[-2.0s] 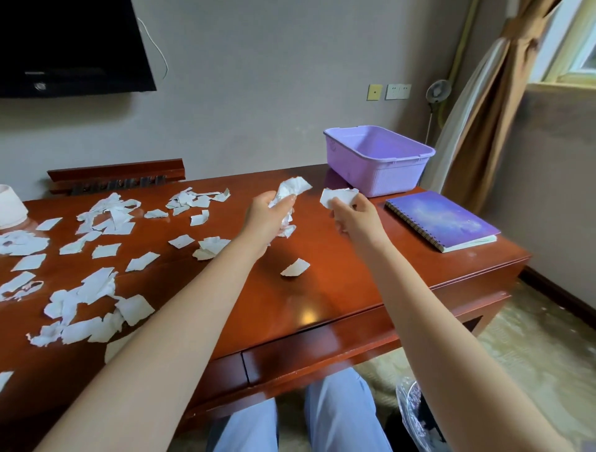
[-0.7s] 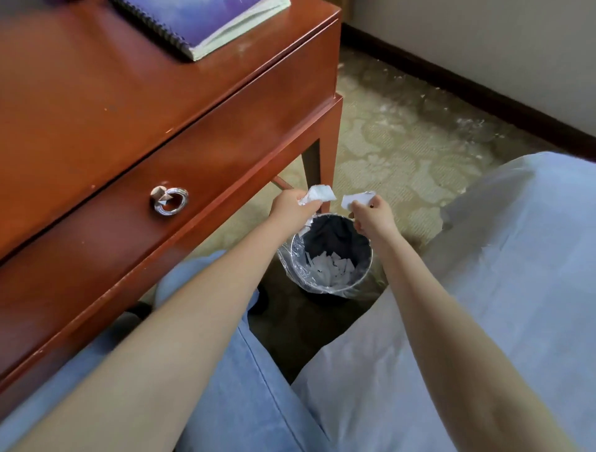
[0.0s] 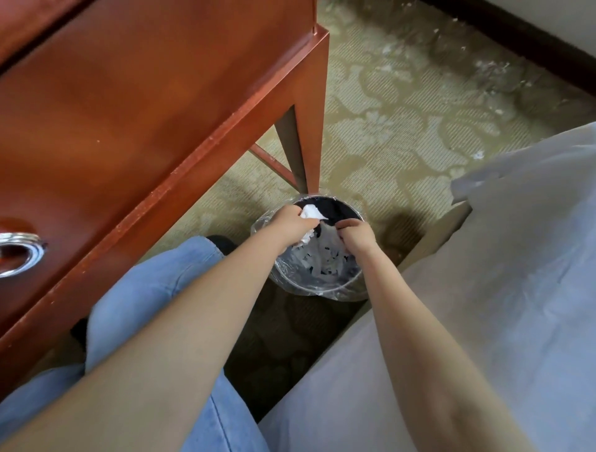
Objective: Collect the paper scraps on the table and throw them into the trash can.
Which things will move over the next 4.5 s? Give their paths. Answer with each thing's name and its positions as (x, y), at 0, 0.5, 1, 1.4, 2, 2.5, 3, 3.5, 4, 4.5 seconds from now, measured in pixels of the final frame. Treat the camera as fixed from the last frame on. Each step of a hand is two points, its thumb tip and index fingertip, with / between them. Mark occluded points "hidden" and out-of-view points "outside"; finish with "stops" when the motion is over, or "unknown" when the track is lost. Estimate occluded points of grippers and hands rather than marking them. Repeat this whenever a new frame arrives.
left hand: (319, 219)/(311, 224) (314, 218)/(305, 217) (300, 212)/(298, 215) (249, 195)/(250, 166) unknown
right hand: (345, 232)/(334, 226) (337, 229)/(334, 222) (330, 213)/(325, 210) (314, 153)/(305, 144) unknown

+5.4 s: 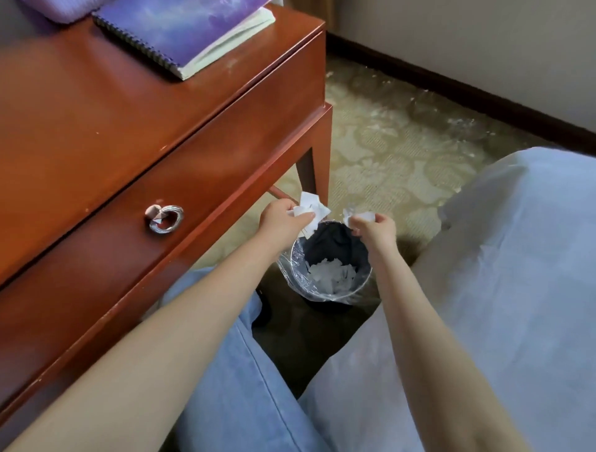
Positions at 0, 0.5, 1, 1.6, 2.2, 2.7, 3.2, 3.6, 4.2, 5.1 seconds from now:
bunch of white paper scraps: (310, 212) (318, 230) hidden hidden hidden hidden hidden hidden hidden hidden
bunch of white paper scraps: (359, 218) (341, 240) hidden hidden hidden hidden hidden hidden hidden hidden
left hand: (312, 213)/(302, 219) (316, 229)/(314, 230) (323, 230)/(321, 235) (308, 209)/(311, 209) outside outside outside outside outside outside
right hand: (351, 223)/(356, 219) (346, 244)/(344, 244) (347, 240)/(345, 239) (336, 204)/(333, 203) (41, 109)/(20, 109) outside outside outside outside outside

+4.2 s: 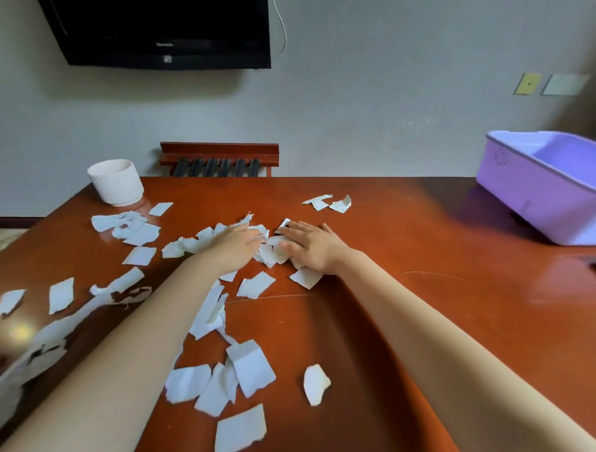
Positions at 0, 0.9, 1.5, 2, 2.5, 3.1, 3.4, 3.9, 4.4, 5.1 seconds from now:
bunch of white paper scraps: (219, 238) (255, 266) (241, 263) (261, 287) (265, 274) (255, 226) (284, 225) (433, 241) outside outside
bunch of white paper scraps: (284, 244) (303, 271) (297, 278) (304, 295) (302, 278) (336, 231) (365, 237) (518, 270) outside outside
left hand: (259, 234)/(266, 230) (291, 209)/(285, 207) (263, 259)/(252, 249) (274, 319)/(262, 264) (263, 278)/(255, 267) (248, 227)/(237, 233) (281, 226)/(268, 229) (435, 238)/(414, 231) outside outside
right hand: (282, 239)/(279, 227) (302, 207)/(309, 197) (303, 268)/(299, 258) (295, 333)/(297, 270) (294, 283)/(311, 279) (330, 220)/(332, 244) (370, 221)/(370, 231) (548, 253)/(530, 265) outside outside

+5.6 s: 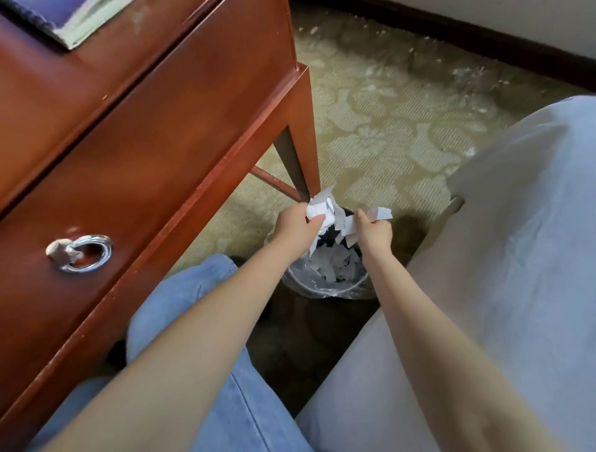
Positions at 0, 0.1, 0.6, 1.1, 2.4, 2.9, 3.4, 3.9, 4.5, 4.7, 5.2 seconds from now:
bunch of white paper scraps: (322, 213) (323, 215) (330, 253) hidden hidden hidden hidden hidden hidden hidden hidden
left hand: (320, 213)/(313, 223) (319, 217)/(313, 228) (325, 231)/(318, 244) (320, 232)/(314, 238) unknown
right hand: (358, 210)/(358, 228) (358, 215)/(358, 230) (345, 220)/(348, 221) (338, 231)/(333, 235) outside outside outside outside outside outside outside

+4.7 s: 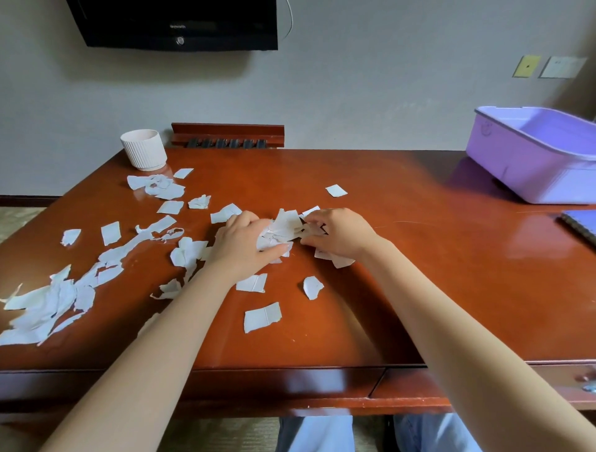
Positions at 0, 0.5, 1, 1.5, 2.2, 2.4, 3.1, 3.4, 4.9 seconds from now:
bunch of white paper scraps: (277, 232) (271, 233) (273, 227) (266, 202) (393, 213) (482, 227) outside outside outside
bunch of white paper scraps: (311, 225) (294, 224) (301, 213) (313, 199) (465, 217) (557, 244) outside outside hidden
left hand: (286, 239)/(270, 213) (283, 237)/(266, 218) (280, 228)/(266, 212) (254, 209)/(256, 192) (371, 186)/(374, 213) (450, 196)/(450, 222) outside outside outside
right hand: (303, 234)/(305, 219) (290, 233)/(282, 216) (299, 218)/(294, 216) (329, 189)/(318, 184) (477, 212)/(460, 208) (564, 244)/(542, 234) outside outside outside

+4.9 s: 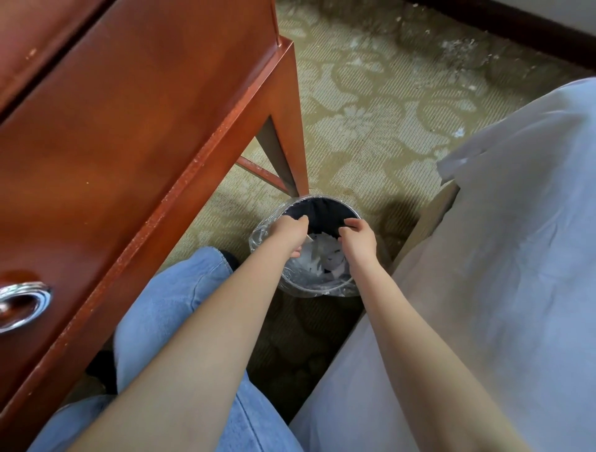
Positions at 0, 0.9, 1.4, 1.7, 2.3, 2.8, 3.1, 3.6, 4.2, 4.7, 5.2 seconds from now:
left hand: (302, 216)/(294, 224) (265, 204)/(270, 207) unknown
right hand: (343, 230)/(345, 219) (318, 189)/(308, 183) unknown

